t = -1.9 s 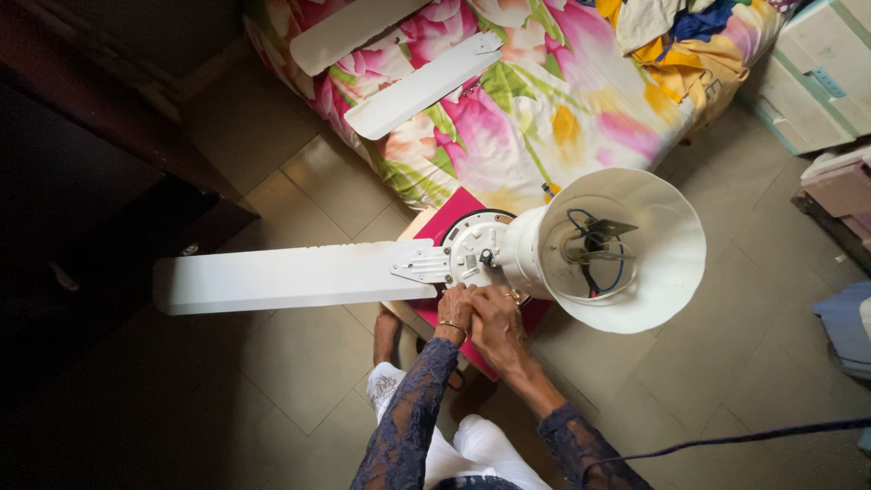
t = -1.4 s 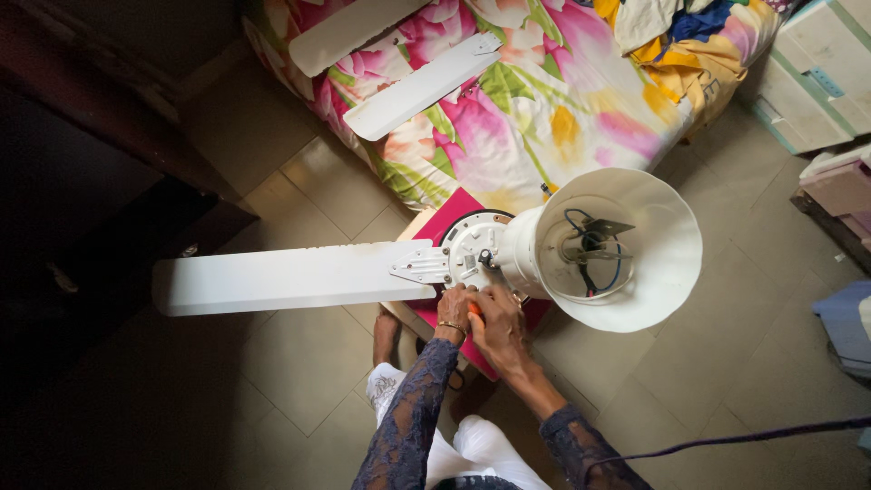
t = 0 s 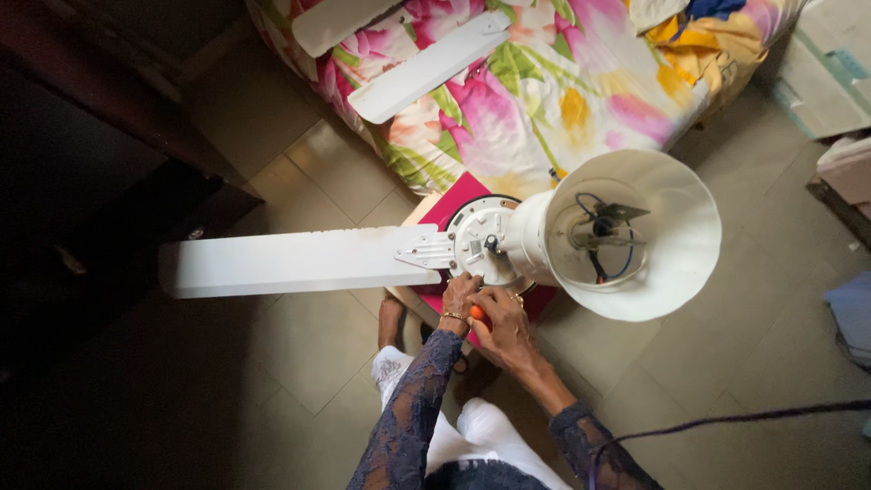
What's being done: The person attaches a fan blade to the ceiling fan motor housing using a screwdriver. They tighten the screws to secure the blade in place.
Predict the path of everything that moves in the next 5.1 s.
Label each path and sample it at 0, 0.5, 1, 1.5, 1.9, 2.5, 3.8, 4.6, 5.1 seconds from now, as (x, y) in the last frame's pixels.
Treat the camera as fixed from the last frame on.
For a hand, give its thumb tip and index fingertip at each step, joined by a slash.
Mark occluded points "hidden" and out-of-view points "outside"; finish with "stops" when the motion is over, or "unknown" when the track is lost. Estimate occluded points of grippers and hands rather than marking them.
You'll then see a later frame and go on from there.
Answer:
orange and grey screwdriver: (476, 310) (528, 330) (591, 325) (679, 340) (682, 310) (673, 247) (631, 181) hidden hidden
left hand: (480, 288)/(479, 285) (496, 322)/(500, 317) (537, 316)/(535, 311) (603, 325)/(607, 314) (605, 297)/(603, 288) (595, 253)/(587, 245) (574, 207)/(558, 200) (558, 203)/(556, 203) (559, 201)/(558, 204)
right hand: (473, 320)/(471, 298) (534, 338)/(540, 325) (602, 335)/(606, 321) (683, 351)/(679, 326) (690, 323)/(681, 299) (692, 265)/(677, 248) (641, 177)/(627, 178) (627, 189)/(614, 193) (624, 194)/(610, 197)

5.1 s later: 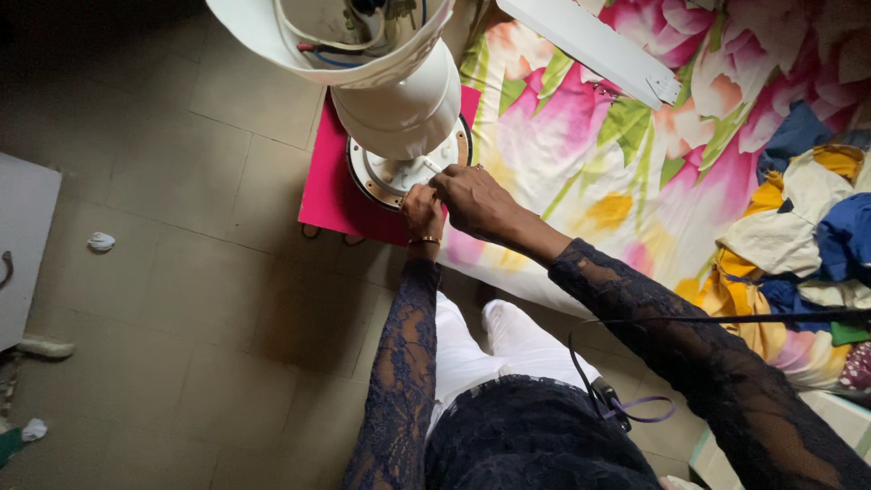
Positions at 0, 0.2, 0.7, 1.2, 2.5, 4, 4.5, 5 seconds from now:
right hand: (447, 202)/(439, 191) (458, 209)/(431, 194) (439, 200)/(440, 186) (435, 202)/(435, 197) (432, 205)/(433, 189) (429, 214)/(420, 202) (438, 206)/(420, 199) (435, 203)/(420, 196)

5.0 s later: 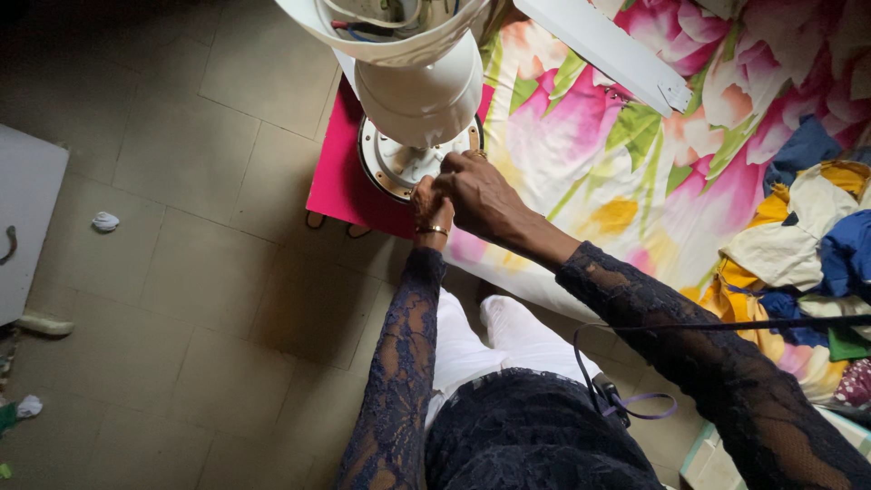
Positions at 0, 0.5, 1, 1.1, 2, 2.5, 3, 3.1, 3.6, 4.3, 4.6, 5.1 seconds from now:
right hand: (447, 196)/(432, 189) (453, 196)/(452, 190) (448, 192)/(451, 186) (448, 194)/(446, 191) (461, 202)/(429, 191) (464, 202)/(433, 192) (450, 181)/(444, 178) (449, 188)/(440, 184) (459, 183)/(451, 180) (455, 187)/(435, 180) (445, 197)/(440, 172) (435, 210)/(431, 182)

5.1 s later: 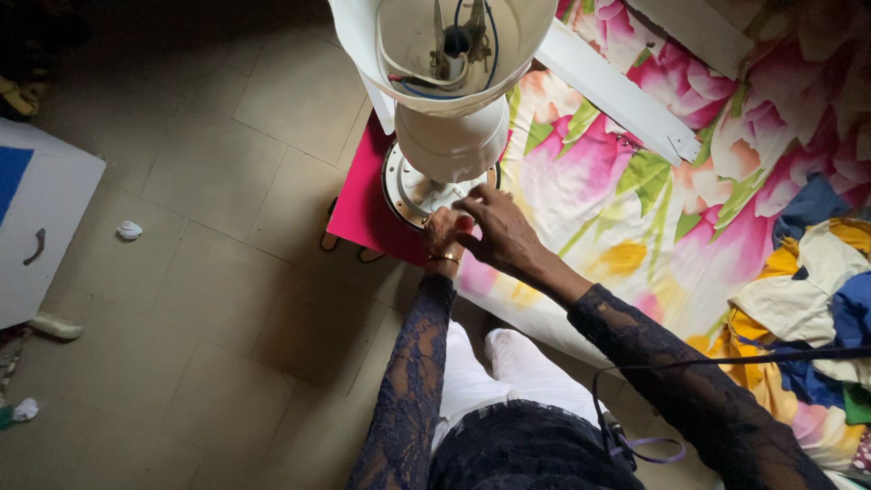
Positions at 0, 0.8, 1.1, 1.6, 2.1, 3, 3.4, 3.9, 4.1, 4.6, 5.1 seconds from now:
orange and grey screwdriver: (465, 222) (470, 219) (470, 222) (481, 223) (492, 230) (496, 227) (499, 229) (493, 227) stops
right hand: (460, 236)/(457, 209) (475, 219)/(466, 215) (471, 227)/(464, 220) (492, 232)/(476, 224) (497, 245)/(497, 231) (494, 242)/(503, 225) (492, 235)/(509, 219) (485, 229)/(498, 207) (487, 230)/(487, 222) (482, 228)/(491, 217) (480, 227)/(490, 216)

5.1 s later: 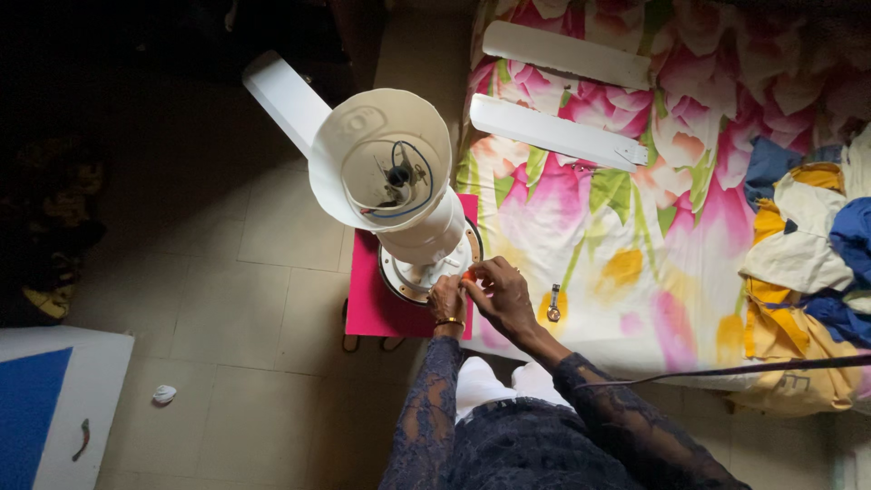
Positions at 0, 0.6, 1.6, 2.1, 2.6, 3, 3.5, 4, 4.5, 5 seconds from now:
right hand: (464, 284)/(470, 271) (466, 279)/(475, 269) (468, 293)/(460, 282) (470, 290)/(460, 279) (473, 288)/(476, 269) (459, 291)/(467, 271) (464, 298)/(456, 290) (477, 295)/(456, 283) (470, 286)/(460, 278) (466, 285)/(466, 278)

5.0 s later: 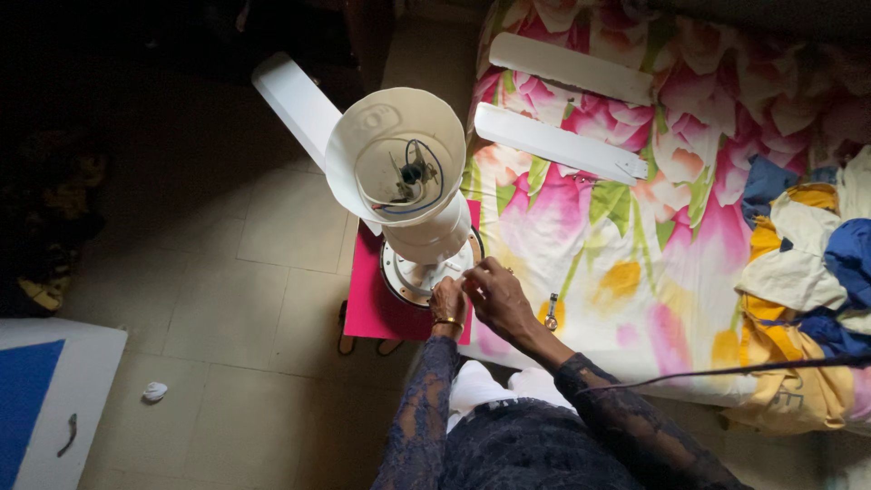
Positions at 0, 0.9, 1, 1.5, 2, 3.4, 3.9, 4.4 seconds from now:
orange and grey screwdriver: (467, 283) (467, 282) (470, 281) (468, 281) (474, 286) (472, 405) (303, 417) (267, 355)
left hand: (461, 283)/(462, 284) (464, 290)/(455, 287) (461, 281)/(456, 287) (463, 286)/(460, 287) (464, 290)/(463, 278) (361, 471)/(357, 447) outside (158, 436)/(170, 418)
right hand: (467, 288)/(466, 281) (465, 301)/(459, 284) (461, 296)/(469, 277) (468, 298)/(466, 273) (488, 294)/(472, 288) (484, 426)/(483, 427) (305, 447)/(302, 439) (251, 375)/(257, 367)

